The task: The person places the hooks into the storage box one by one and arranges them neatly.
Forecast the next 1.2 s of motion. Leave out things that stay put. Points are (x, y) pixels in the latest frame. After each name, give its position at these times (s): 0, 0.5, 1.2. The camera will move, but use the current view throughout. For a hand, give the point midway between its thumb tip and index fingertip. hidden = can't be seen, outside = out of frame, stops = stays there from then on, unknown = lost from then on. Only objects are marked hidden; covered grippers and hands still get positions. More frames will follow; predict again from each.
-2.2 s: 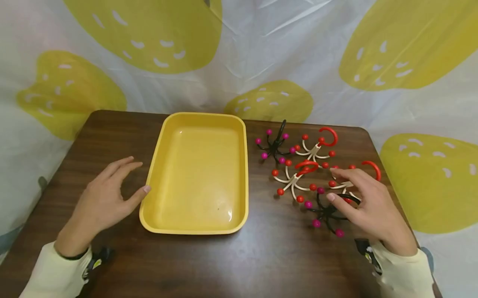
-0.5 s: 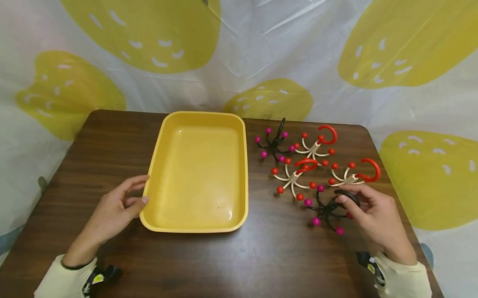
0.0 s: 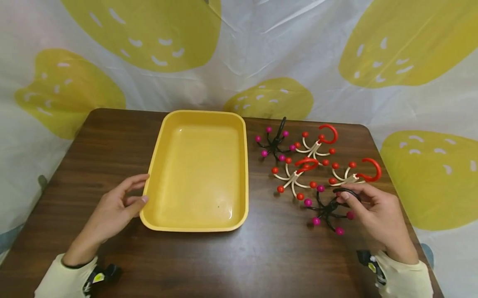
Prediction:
black multi-prong hook with pink balls: (326, 210) (328, 206) (330, 199)
right hand: (338, 190) (338, 185) (343, 177)

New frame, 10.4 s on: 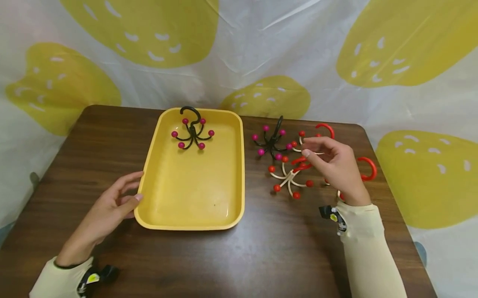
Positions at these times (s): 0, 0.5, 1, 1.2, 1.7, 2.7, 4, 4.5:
cream multi-prong hook with red top and red balls: (290, 175) (290, 175) (289, 175) (290, 175) (291, 175) (285, 162) (256, 133) (241, 129)
right hand: (302, 147) (306, 157) (305, 160) (305, 160) (307, 159) (309, 143) (275, 108) (258, 101)

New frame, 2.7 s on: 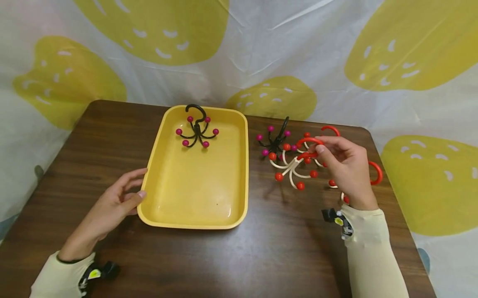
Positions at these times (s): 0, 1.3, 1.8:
cream multi-prong hook with red top and red balls: (294, 164) (265, 134) (248, 129)
right hand: (315, 145) (282, 108) (264, 101)

